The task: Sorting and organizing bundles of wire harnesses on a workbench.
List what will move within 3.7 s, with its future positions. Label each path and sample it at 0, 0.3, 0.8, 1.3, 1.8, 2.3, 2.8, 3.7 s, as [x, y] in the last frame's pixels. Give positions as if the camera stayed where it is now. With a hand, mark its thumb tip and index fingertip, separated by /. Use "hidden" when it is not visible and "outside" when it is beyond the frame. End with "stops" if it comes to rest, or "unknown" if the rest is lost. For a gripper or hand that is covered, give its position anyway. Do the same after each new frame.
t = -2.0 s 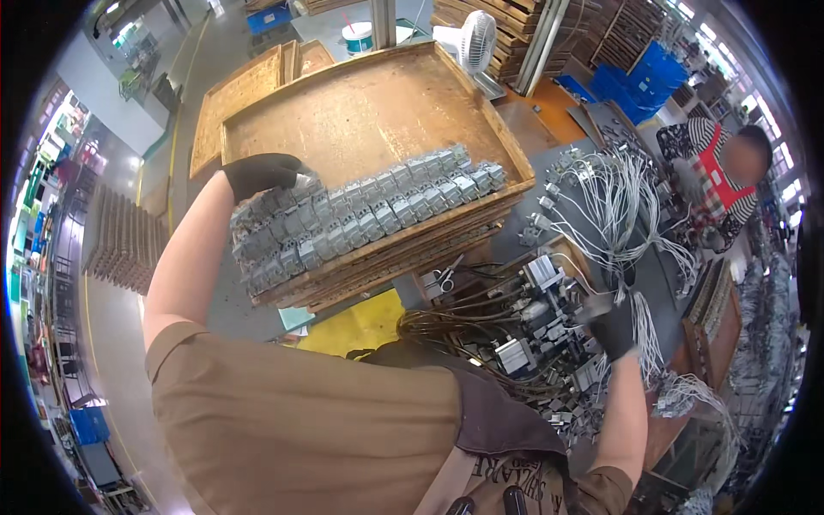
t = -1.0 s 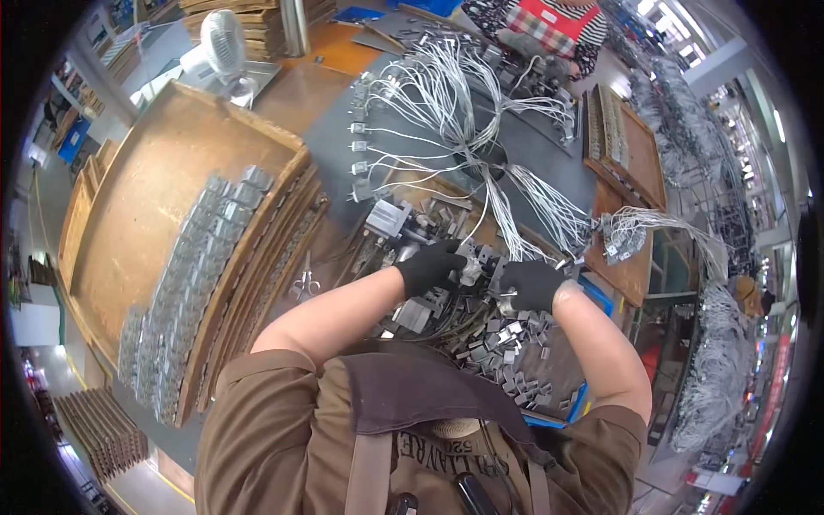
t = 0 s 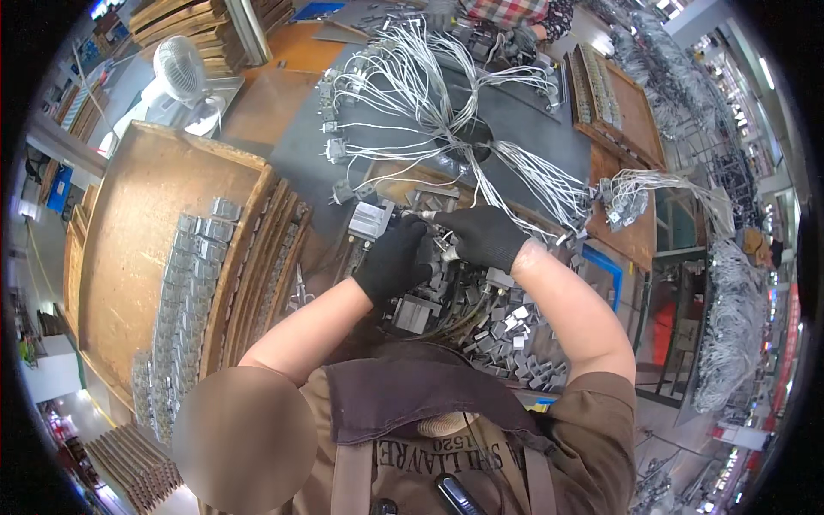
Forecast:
left hand: [427, 266]/[426, 231] [426, 259]/[426, 229] [426, 258]/[426, 229] [424, 259]/[424, 228] [429, 264]/[425, 231] [429, 255]/[428, 229] [418, 253]/[421, 248] [433, 261]/[425, 236]
right hand: [459, 246]/[431, 219] [457, 241]/[429, 213] [451, 245]/[424, 213] [454, 247]/[420, 216] [456, 244]/[426, 218] [443, 243]/[423, 214] [455, 249]/[454, 221] [448, 266]/[449, 245]

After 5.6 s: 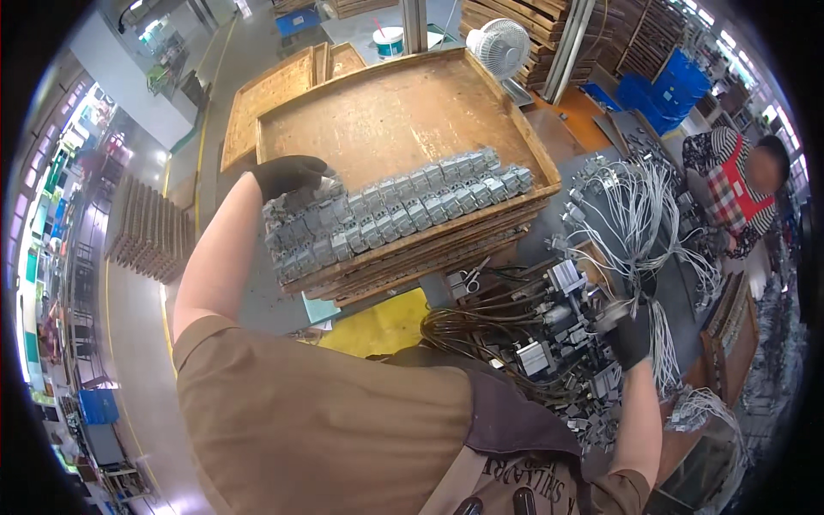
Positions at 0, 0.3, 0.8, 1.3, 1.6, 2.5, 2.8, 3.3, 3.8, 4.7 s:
small metal component: hidden hidden [582, 337] [579, 250] [573, 249] [573, 249] [573, 249] [573, 249] [573, 249] hidden
small metal component: [327, 187] [340, 132] [460, 218] [550, 295] [583, 326] [584, 321] [584, 328] [578, 327] [580, 326] hidden
left hand: [313, 190]/[330, 177] [340, 142]/[340, 129] [584, 334]/[586, 321] [596, 259]/[594, 246] [574, 334]/[586, 309] [580, 316]/[582, 313] [577, 337]/[581, 331] [571, 336]/[578, 320] [572, 330]/[573, 313] [323, 171]/[328, 151]
right hand: [597, 323]/[596, 321] [601, 337]/[610, 330] [604, 386]/[610, 378] [602, 327]/[605, 311] [594, 341]/[598, 308] [604, 318]/[618, 299] [580, 352]/[588, 333] [572, 345]/[579, 336] [582, 346]/[592, 343] [665, 330]/[665, 325]

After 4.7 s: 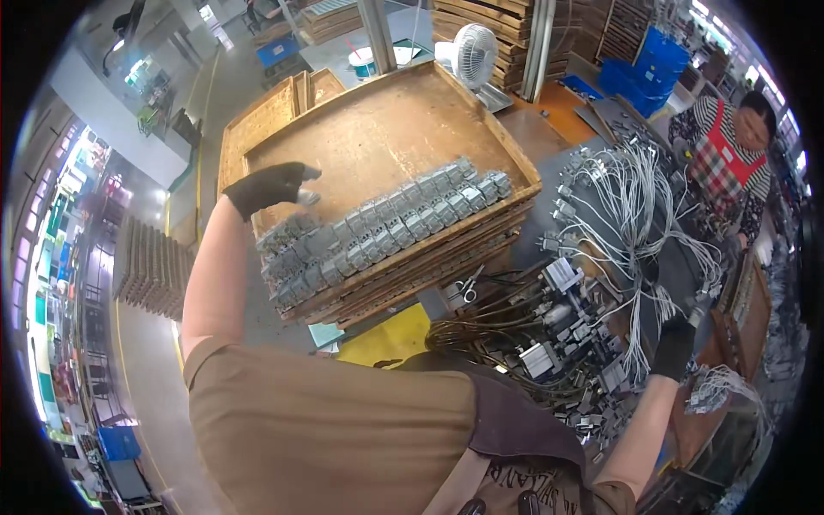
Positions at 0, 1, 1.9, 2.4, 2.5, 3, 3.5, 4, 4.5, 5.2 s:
small metal component: hidden hidden [597, 251] [570, 247] [570, 247] [570, 247] [570, 247] [570, 247] [570, 247] hidden
small metal component: hidden [361, 87] [549, 266] [590, 320] [591, 323] [592, 318] [589, 319] [582, 328] [588, 326] [602, 331]
left hand: [312, 195]/[317, 175] [382, 98]/[390, 83] [603, 262]/[604, 254] [573, 335]/[585, 312] [575, 337]/[585, 314] [576, 330]/[592, 311] [577, 318]/[585, 316] [573, 345]/[580, 321] [578, 338]/[581, 320] [565, 337]/[569, 315]
right hand: [673, 322]/[674, 316] [587, 337]/[588, 333] [607, 371]/[609, 355] [591, 339]/[597, 301] [594, 341]/[598, 305] [594, 337]/[597, 301] [609, 330]/[620, 306] [582, 353]/[585, 336] [584, 347]/[589, 340] [642, 373]/[647, 365]

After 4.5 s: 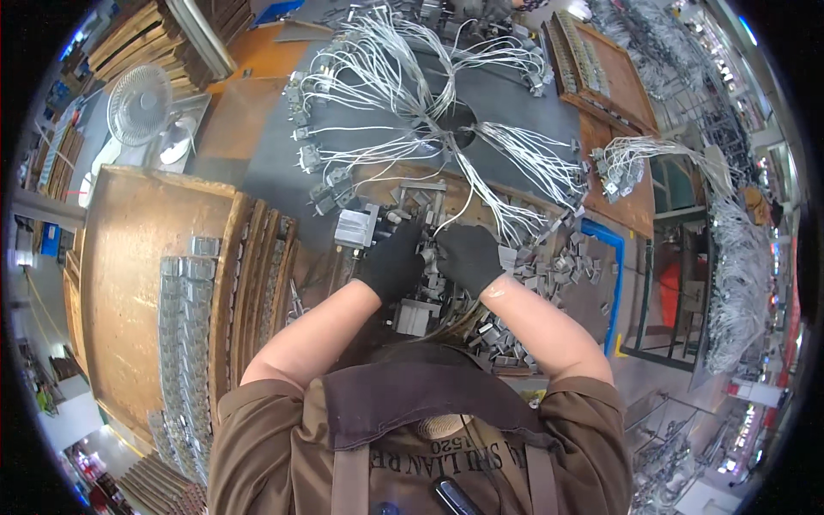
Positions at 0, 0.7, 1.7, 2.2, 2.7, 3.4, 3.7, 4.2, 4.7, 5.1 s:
small metal component: [427, 241] [435, 257] hidden hidden [459, 243] [338, 186] stops
small metal component: hidden hidden [158, 418] [159, 340] [298, 286] [423, 241] [427, 242] [425, 241] [424, 238] [425, 234]
left hand: [430, 255]/[418, 236] [400, 303]/[387, 272] [155, 423]/[152, 404] [177, 348]/[157, 313] [448, 256]/[447, 243] [418, 261]/[411, 225] [421, 267]/[416, 230] [423, 264]/[420, 227] [422, 262]/[416, 228] [419, 242]/[418, 224]
right hand: [443, 258]/[443, 247] [530, 216]/[528, 204] [503, 154]/[502, 147] [440, 274]/[442, 252] [512, 272]/[515, 253] [441, 256]/[415, 214] [445, 257]/[414, 216] [443, 254]/[415, 214] [440, 250]/[413, 211] [439, 233]/[414, 211]

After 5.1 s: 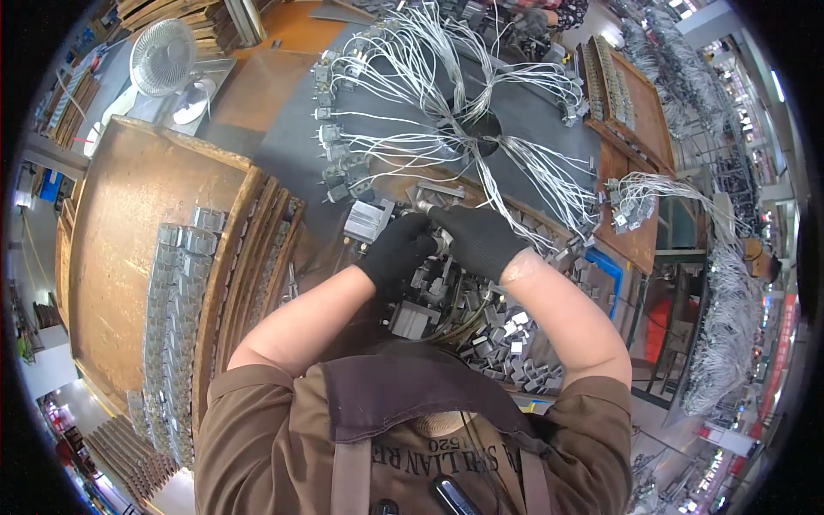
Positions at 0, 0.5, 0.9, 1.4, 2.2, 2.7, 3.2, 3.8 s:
small metal component: [438, 238] [438, 250] [431, 249] [435, 248] [437, 269] hidden hidden [423, 256]
small metal component: hidden hidden hidden hidden hidden [137, 420] [139, 386] hidden
left hand: [431, 245]/[432, 226] [437, 261]/[436, 249] [430, 270]/[430, 245] [434, 259]/[426, 233] [397, 311]/[389, 283] [120, 380]/[106, 348] [135, 395]/[131, 375] [413, 262]/[412, 227]
right hand: [453, 240]/[431, 214] [453, 279]/[447, 253] [445, 272]/[439, 256] [444, 267]/[453, 250] [515, 227]/[512, 214] [568, 206]/[563, 198] [468, 235]/[467, 224] [487, 294]/[481, 268]

